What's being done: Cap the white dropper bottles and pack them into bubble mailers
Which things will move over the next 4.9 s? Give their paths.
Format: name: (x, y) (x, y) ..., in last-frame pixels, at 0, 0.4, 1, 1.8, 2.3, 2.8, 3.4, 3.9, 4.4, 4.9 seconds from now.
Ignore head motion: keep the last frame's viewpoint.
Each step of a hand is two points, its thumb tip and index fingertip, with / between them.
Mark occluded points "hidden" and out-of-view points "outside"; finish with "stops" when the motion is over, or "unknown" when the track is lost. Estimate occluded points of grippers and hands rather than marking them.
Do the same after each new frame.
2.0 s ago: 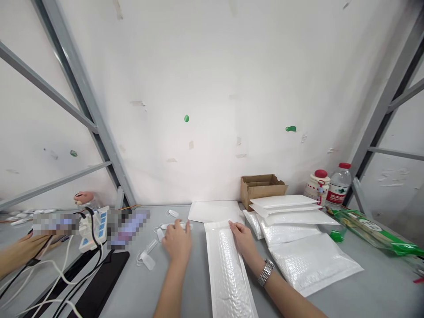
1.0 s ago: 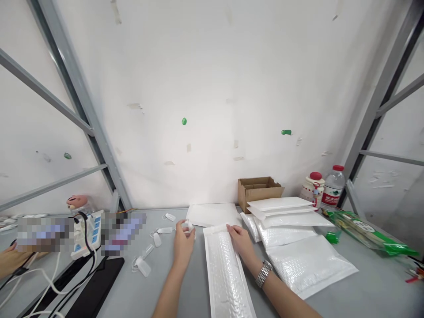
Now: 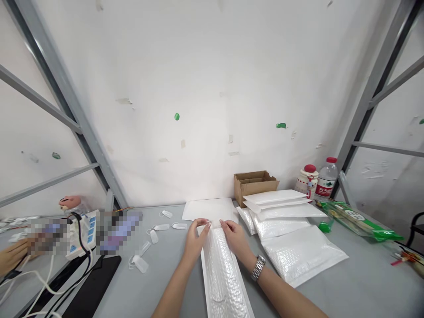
white bubble mailer: (224, 272) (225, 271) (222, 262) (214, 270) (210, 272) (282, 181) (278, 194) stops
white bubble mailer: (209, 209) (209, 209) (209, 209) (209, 209) (209, 209) (209, 209) (209, 209) (207, 212) (215, 198) (192, 228)
left hand: (209, 223)/(207, 222) (209, 222)/(212, 233) (223, 232)/(222, 225) (217, 227)/(219, 233) (210, 223)/(210, 227) (205, 221)/(208, 220) (206, 221)/(205, 220) (202, 222)/(201, 221) (198, 219)/(200, 220) (178, 217)/(182, 216)
right hand: (221, 220)/(227, 232) (224, 217)/(229, 230) (230, 213)/(231, 225) (220, 225)/(214, 221) (216, 225)/(218, 234) (306, 186)/(303, 177) (257, 201)/(256, 196) (215, 224)/(217, 210) (225, 201)/(222, 210) (222, 222)/(224, 231)

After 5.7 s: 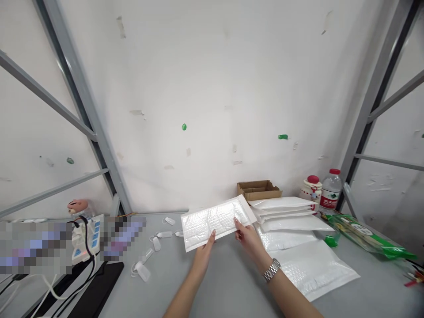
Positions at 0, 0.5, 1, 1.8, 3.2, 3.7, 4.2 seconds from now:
white bubble mailer: (217, 223) (221, 239) (217, 266) (227, 286) (224, 286) (219, 288) (222, 290)
small white dropper bottle: (142, 271) (142, 271) (142, 270) (206, 250) (225, 231) (223, 234) (218, 243)
left hand: (215, 231)/(217, 234) (171, 241)/(162, 238) (144, 271)/(138, 266) (211, 257)/(205, 243) unknown
right hand: (234, 219)/(238, 228) (237, 218)/(241, 227) (227, 229)/(231, 236) (211, 244)/(209, 248) (226, 228)/(223, 228) (224, 234)/(220, 232) (221, 240)/(221, 243)

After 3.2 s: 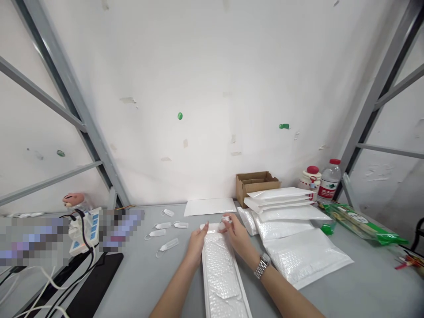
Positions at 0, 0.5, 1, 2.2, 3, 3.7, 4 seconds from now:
white bubble mailer: (223, 274) (218, 275) (220, 277) (212, 277) (229, 277) stops
small white dropper bottle: (224, 222) (222, 225) (217, 233) hidden hidden hidden hidden
small white dropper bottle: (170, 245) (170, 245) (170, 245) (170, 245) (190, 237) (196, 234) (198, 225)
right hand: (224, 219)/(222, 219) (222, 224)/(218, 223) (219, 230)/(219, 233) (212, 246)/(219, 246) (221, 232)/(216, 225) (224, 229)/(219, 230) (221, 246)/(228, 236)

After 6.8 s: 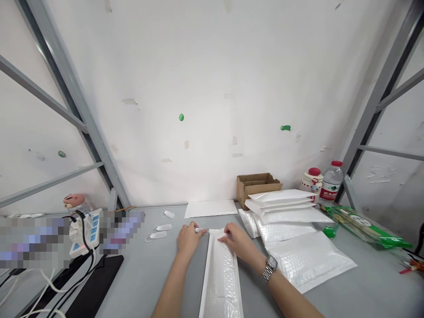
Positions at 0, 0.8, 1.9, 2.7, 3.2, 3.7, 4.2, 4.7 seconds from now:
white bubble mailer: (221, 277) (237, 275) (232, 270) (225, 257) (223, 268) (220, 267) (218, 270) (321, 189)
small white dropper bottle: (199, 230) (214, 232) (215, 225) hidden hidden hidden hidden hidden
left hand: (204, 229)/(198, 229) (210, 233)/(216, 230) (214, 220)/(219, 225) (227, 227)/(227, 225) (229, 230)/(231, 233) (228, 231)/(229, 232) (226, 229)/(222, 237) (212, 215)/(217, 222)
right hand: (222, 236)/(226, 237) (224, 234)/(221, 236) (224, 228)/(221, 232) (235, 212)/(240, 205) (230, 223)/(224, 216) (230, 224)/(229, 219) (226, 229)/(235, 236) (355, 204)/(365, 195)

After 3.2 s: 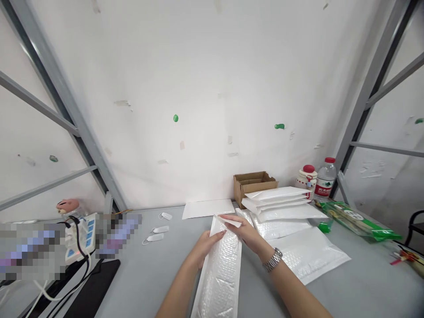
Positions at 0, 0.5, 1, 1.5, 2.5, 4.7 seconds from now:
white bubble mailer: (221, 268) (218, 267) (215, 270) (313, 186) (277, 190) (277, 190)
white bubble mailer: (208, 208) (208, 208) (208, 208) (208, 208) (208, 208) (221, 269)
left hand: (226, 230)/(228, 233) (225, 230)/(226, 232) (223, 229)/(219, 237) (209, 215)/(214, 223) (220, 235)/(224, 233) (204, 231)/(204, 225)
right hand: (226, 223)/(221, 216) (227, 224)/(226, 219) (223, 229)/(232, 235) (344, 200)/(353, 191) (224, 213)/(217, 211) (227, 224)/(226, 229)

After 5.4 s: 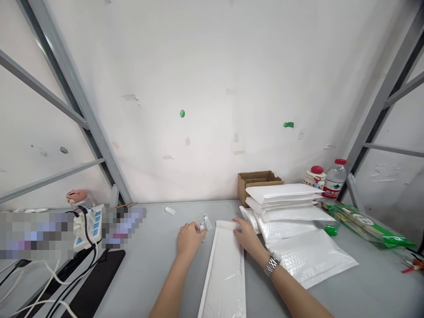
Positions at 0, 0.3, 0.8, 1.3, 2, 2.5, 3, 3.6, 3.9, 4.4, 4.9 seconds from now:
white bubble mailer: (225, 271) (225, 271) (218, 273) (217, 271) (233, 276) (234, 272) (234, 272) (240, 273) (238, 276) (238, 275) (243, 275)
small white dropper bottle: (201, 227) (200, 222) (213, 220) (211, 219) (210, 219) (222, 226) (225, 227) hidden hidden hidden hidden
small white dropper bottle: (208, 223) (208, 223) (208, 223) (208, 223) (208, 223) (208, 223) (208, 223) (208, 222) (209, 222) (215, 227) (215, 229)
left hand: (204, 228)/(199, 232) (200, 225)/(198, 225) (217, 221)/(213, 218) (213, 219)/(208, 217) (215, 220)/(211, 222) (221, 226)/(222, 227) (226, 232)/(223, 231) (211, 221)/(206, 219) (206, 223)/(204, 219) (214, 228)/(217, 224) (216, 227)/(218, 225)
right hand: (237, 230)/(232, 220) (237, 231)/(230, 220) (226, 231)/(225, 231) (225, 227)/(227, 234) (227, 227)/(228, 236) (231, 222)/(230, 231) (231, 221)/(229, 229) (237, 223)/(239, 230) (236, 226)/(236, 233) (234, 222)/(233, 230) (231, 222)/(232, 231)

